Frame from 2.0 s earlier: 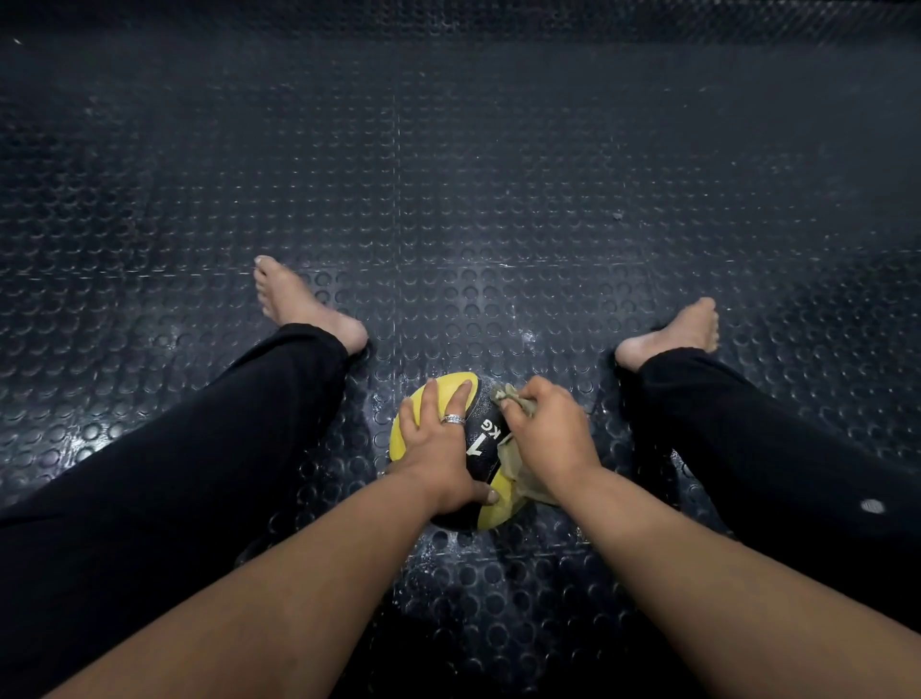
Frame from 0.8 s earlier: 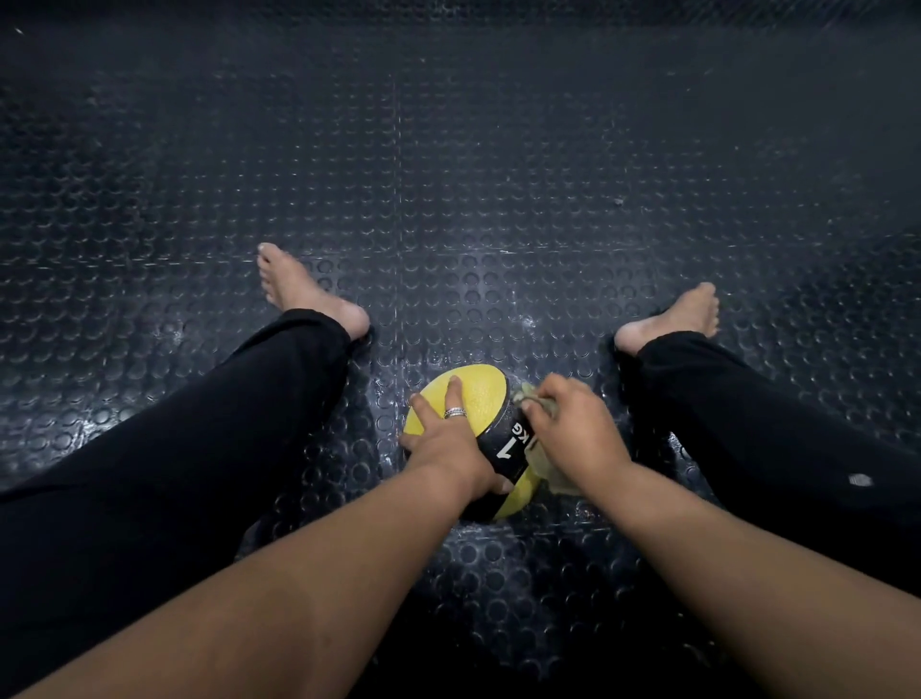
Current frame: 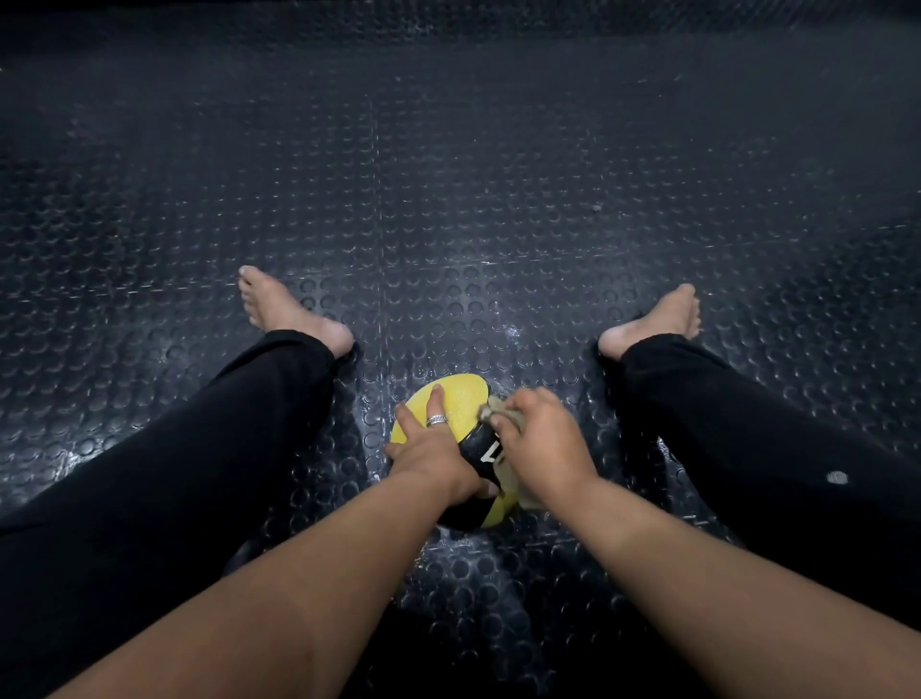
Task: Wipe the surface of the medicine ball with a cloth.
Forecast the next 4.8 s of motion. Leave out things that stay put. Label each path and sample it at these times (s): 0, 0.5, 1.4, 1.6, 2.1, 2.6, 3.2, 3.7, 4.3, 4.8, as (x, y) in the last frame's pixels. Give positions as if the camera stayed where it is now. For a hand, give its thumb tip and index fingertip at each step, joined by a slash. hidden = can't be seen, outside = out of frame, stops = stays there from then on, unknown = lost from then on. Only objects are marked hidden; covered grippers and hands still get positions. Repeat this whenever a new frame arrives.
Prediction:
yellow and black medicine ball: (459, 451) (465, 453) (458, 452) (453, 458) (452, 469) (441, 473) (430, 480) (424, 475) stops
olive-beige cloth: (508, 460) (513, 444) (499, 450) (487, 480) (573, 502) (522, 512) (482, 527) (481, 513) (506, 490) (489, 497)
left hand: (491, 492)/(432, 383) (495, 492)/(435, 383) (487, 494)/(429, 384) (468, 499)/(423, 390) (455, 521)/(396, 402) (462, 484)/(416, 398) (447, 496)/(404, 413) (438, 488)/(393, 410) (443, 487)/(403, 413) (443, 482)/(400, 406)
right hand: (495, 408)/(503, 406) (495, 387)/(505, 390) (491, 399)/(497, 396) (472, 440)/(480, 437) (567, 435)/(573, 454) (502, 443)/(511, 447) (472, 456)/(476, 470) (469, 441)/(475, 449) (498, 420)/(501, 429) (483, 422)/(485, 436)

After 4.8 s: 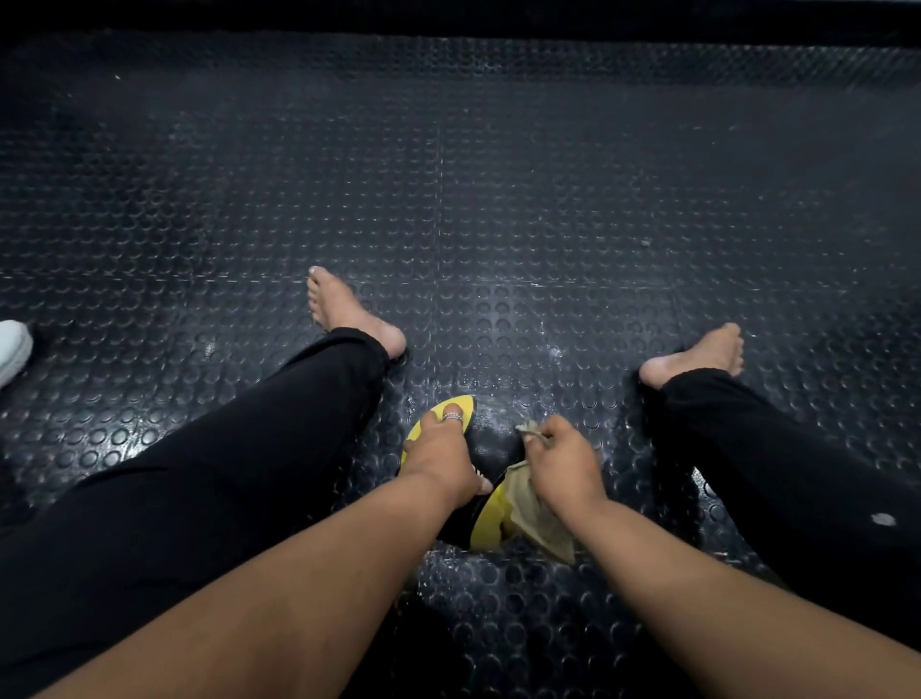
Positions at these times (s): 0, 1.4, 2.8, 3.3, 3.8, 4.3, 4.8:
olive-beige cloth: (532, 502) (539, 477) (528, 489) (533, 488) (514, 492) (568, 500) (576, 484)
left hand: (489, 483)/(452, 408) (499, 483)/(466, 413) (496, 493)/(466, 420) (503, 476)/(467, 405) (487, 477)/(458, 406) (487, 479)/(456, 403) (476, 456)/(468, 404)
right hand: (532, 430)/(533, 444) (526, 407)/(532, 418) (522, 417)/(527, 430) (534, 413)/(537, 423) (516, 424)/(519, 430) (574, 440)/(569, 455) (483, 455)/(482, 449)

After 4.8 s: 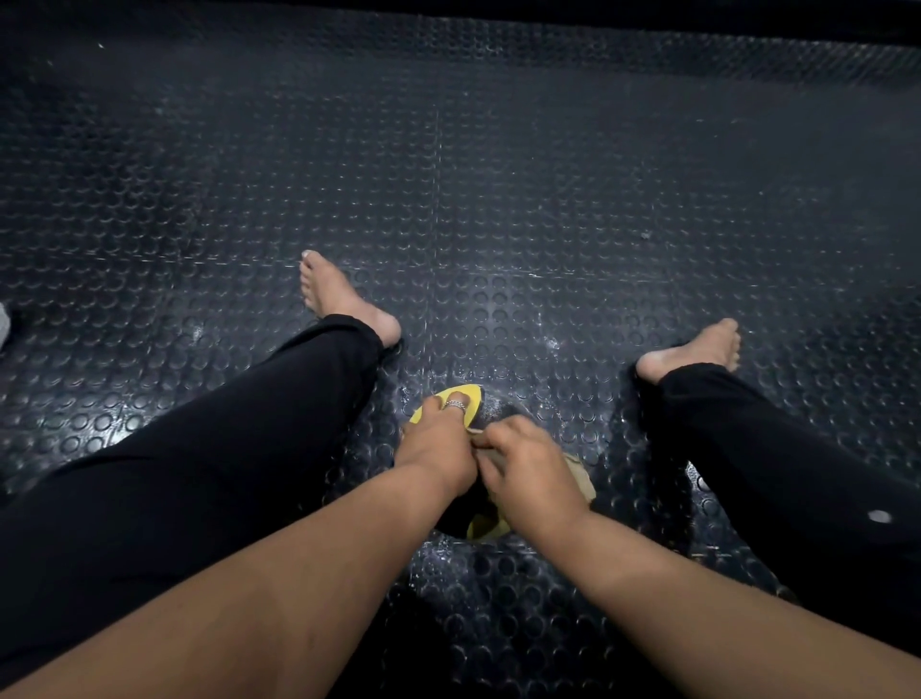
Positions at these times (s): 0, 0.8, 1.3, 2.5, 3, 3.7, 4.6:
yellow and black medicine ball: (473, 461) (473, 463) (472, 466) (477, 465) (480, 464) (493, 474) (475, 475)
olive-beige cloth: (573, 478) (507, 485) (506, 491) (520, 477) (524, 476) (542, 499) (497, 470)
left hand: (471, 449)/(464, 396) (486, 462)/(469, 397) (482, 479)/(470, 403) (494, 482)/(478, 403) (497, 480)/(485, 403) (503, 497)/(514, 412) (468, 513)/(466, 419)
right hand: (480, 448)/(478, 441) (480, 427)/(475, 417) (505, 431)/(496, 421) (509, 407)/(508, 412) (514, 406)/(513, 414) (536, 426)/(534, 434) (485, 406)/(483, 404)

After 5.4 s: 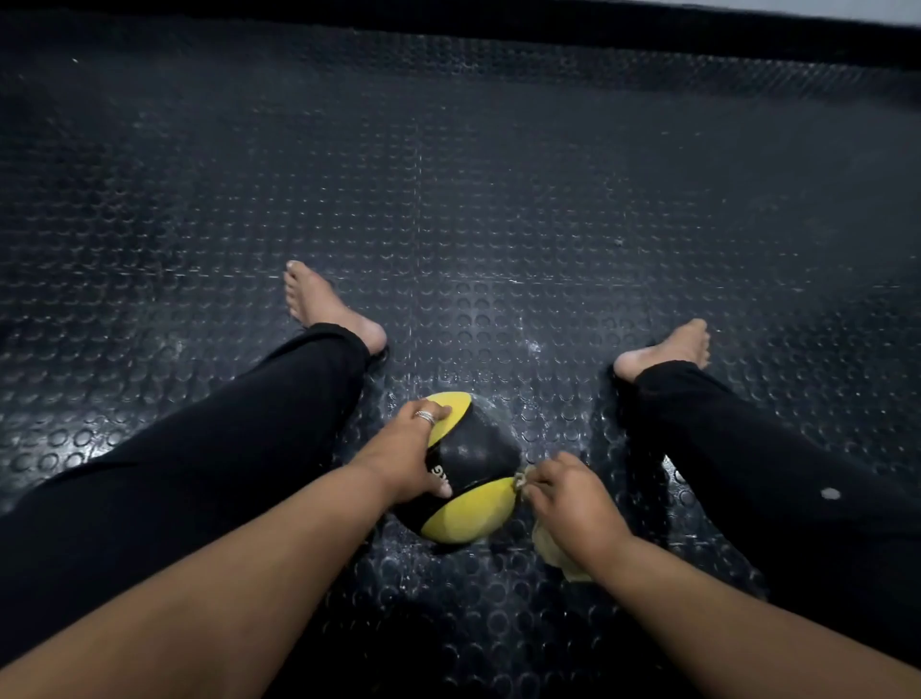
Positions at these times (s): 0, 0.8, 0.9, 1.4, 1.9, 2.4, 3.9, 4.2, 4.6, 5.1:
olive-beige cloth: (548, 536) (508, 483) (498, 481) (501, 510) (534, 506) (493, 488) (511, 498) (503, 494) (503, 500) (502, 477)
left hand: (449, 492)/(447, 405) (457, 495)/(455, 405) (458, 493)/(456, 402) (464, 500)/(452, 413) (480, 468)/(456, 396) (485, 473)/(431, 390) (489, 481)/(445, 406) (490, 477)/(446, 407) (491, 478)/(448, 408) (490, 475)/(453, 409)
right hand: (523, 482)/(523, 479) (492, 418)/(494, 413) (487, 423)/(486, 416) (490, 457)/(491, 452) (519, 439)/(519, 436) (479, 431)/(482, 430) (498, 431)/(498, 431) (488, 427)/(486, 432) (489, 431)/(490, 440) (487, 418)/(489, 419)

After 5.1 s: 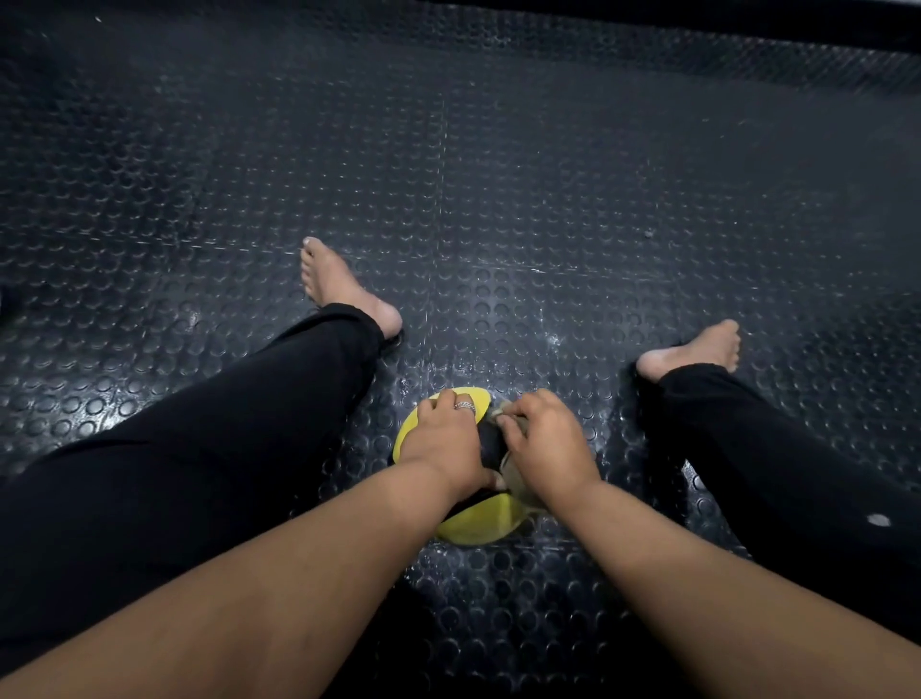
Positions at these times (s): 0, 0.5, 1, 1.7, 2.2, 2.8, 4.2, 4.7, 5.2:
yellow and black medicine ball: (468, 466) (467, 467) (469, 463) (465, 469) (467, 469) (468, 466) (456, 470) (456, 474) (461, 491)
olive-beige cloth: (515, 474) (530, 476) (523, 467) (510, 490) (511, 492) (507, 482) (484, 464) (521, 496) (553, 545)
left hand: (503, 472)/(467, 400) (509, 484)/(469, 400) (509, 474)/(470, 394) (499, 482)/(467, 394) (497, 473)/(471, 391) (492, 465)/(472, 393) (484, 479)/(444, 393) (477, 468)/(435, 407) (480, 484)/(433, 420)
right hand: (503, 412)/(504, 413) (514, 410)/(515, 414) (509, 401)/(510, 411) (496, 422)/(498, 430) (491, 425)/(495, 434) (492, 414)/(494, 422) (489, 482)/(481, 451) (513, 429)/(507, 420) (515, 494)/(512, 484)

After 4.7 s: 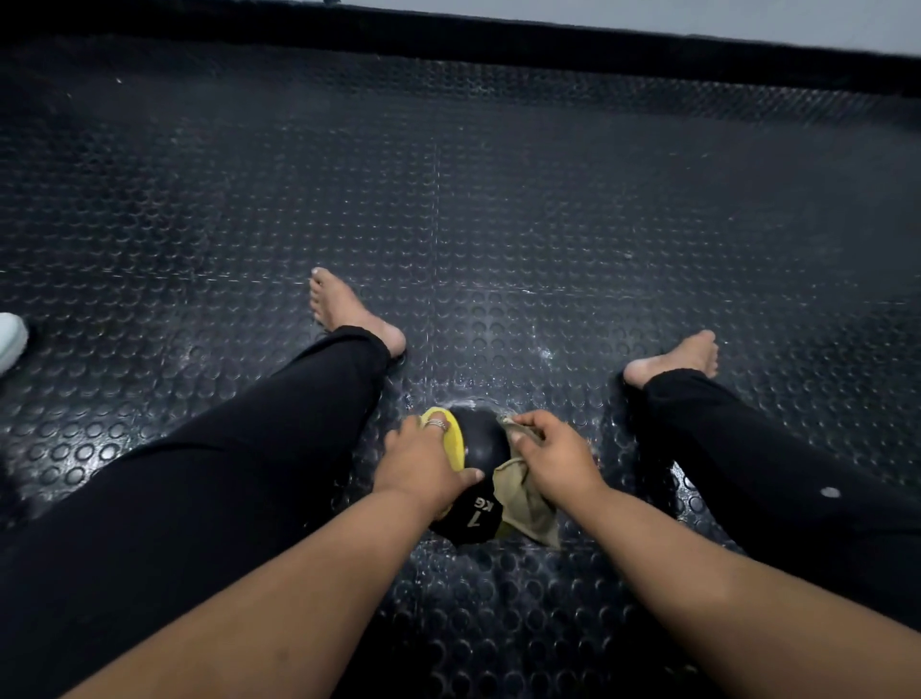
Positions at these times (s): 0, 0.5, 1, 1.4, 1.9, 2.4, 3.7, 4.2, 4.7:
olive-beige cloth: (524, 491) (555, 534) (547, 515) (524, 515) (513, 484) (518, 500) (526, 498) stops
left hand: (482, 467)/(441, 415) (486, 483)/(439, 427) (492, 500)/(434, 406) (483, 508)/(435, 400) (490, 486)/(440, 392) stops
right hand: (513, 430)/(507, 422) (518, 490)/(515, 480) (534, 459)/(532, 452) (531, 446)/(534, 445) (518, 419)/(514, 420) (522, 434)/(516, 433) (520, 431)/(516, 432) (526, 431)/(518, 437) (525, 434)/(523, 437)

